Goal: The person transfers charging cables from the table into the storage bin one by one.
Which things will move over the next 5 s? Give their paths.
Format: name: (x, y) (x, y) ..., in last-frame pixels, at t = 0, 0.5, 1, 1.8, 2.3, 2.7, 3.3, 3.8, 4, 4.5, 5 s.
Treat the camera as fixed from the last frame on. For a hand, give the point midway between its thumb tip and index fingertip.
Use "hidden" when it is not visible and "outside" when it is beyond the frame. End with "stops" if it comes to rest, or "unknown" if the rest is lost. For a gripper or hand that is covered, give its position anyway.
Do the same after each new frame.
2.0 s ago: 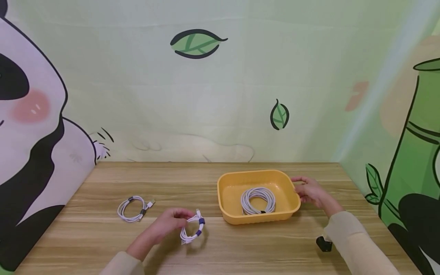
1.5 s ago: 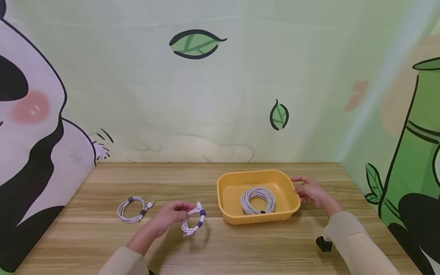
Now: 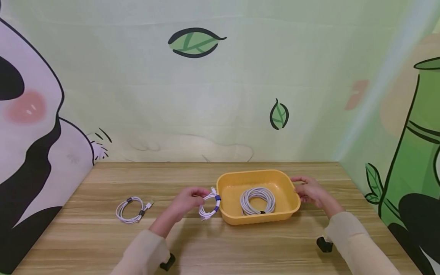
coiled white cable with blue ties: (210, 204) (219, 201) (225, 197) (233, 193) (235, 193) (237, 192) (238, 190) (238, 189) (238, 188) (242, 184) (245, 185)
left hand: (206, 193) (214, 190) (219, 186) (228, 183) (229, 184) (230, 182) (230, 180) (230, 179) (230, 179) (232, 177) (235, 178)

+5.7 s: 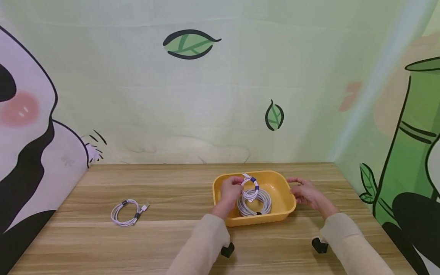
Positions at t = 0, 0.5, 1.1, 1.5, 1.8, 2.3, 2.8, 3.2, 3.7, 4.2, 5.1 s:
coiled white cable with blue ties: (250, 188) (257, 190) (265, 194) (269, 196) (271, 197) (274, 199) (276, 199) (279, 201) (281, 201) (282, 201) (280, 204)
left hand: (240, 181) (246, 183) (253, 185) (256, 187) (259, 188) (261, 189) (264, 190) (265, 191) stops

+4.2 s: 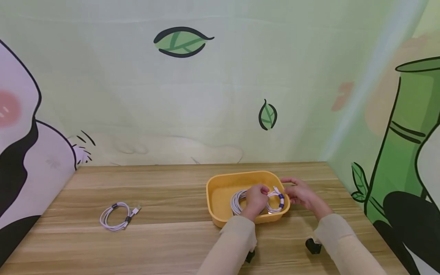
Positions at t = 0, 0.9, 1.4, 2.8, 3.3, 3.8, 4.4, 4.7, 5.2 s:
left hand: (261, 191) (261, 193) (261, 192) (251, 184) (245, 186) (239, 184) (229, 182) (224, 182) (214, 181)

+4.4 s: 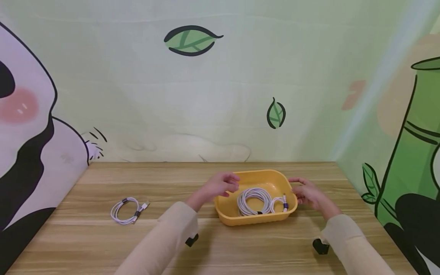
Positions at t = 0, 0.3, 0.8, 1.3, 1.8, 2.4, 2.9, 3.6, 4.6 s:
left hand: (236, 180) (231, 180) (221, 179) (208, 179) (188, 182) (169, 186) (155, 189) (147, 193) (135, 196)

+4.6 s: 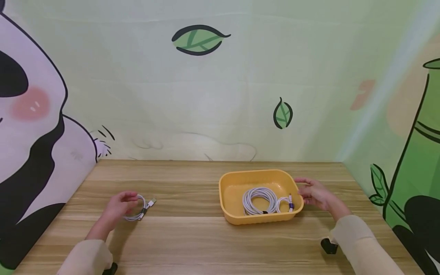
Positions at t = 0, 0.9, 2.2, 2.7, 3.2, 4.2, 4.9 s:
left hand: (142, 194) (132, 197) (130, 201) (130, 203) (131, 203) (135, 201) (136, 199)

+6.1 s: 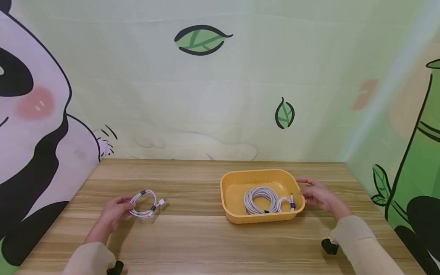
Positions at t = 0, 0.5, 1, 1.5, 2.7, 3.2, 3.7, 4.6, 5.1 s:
coiled white cable with dark gray ties: (144, 204) (146, 202) (150, 200) (153, 198) (163, 191) (169, 189) (176, 188) (189, 186) (198, 187)
left hand: (140, 197) (143, 195) (146, 192) (148, 190) (158, 183) (163, 180) (169, 179) (182, 178) (190, 178)

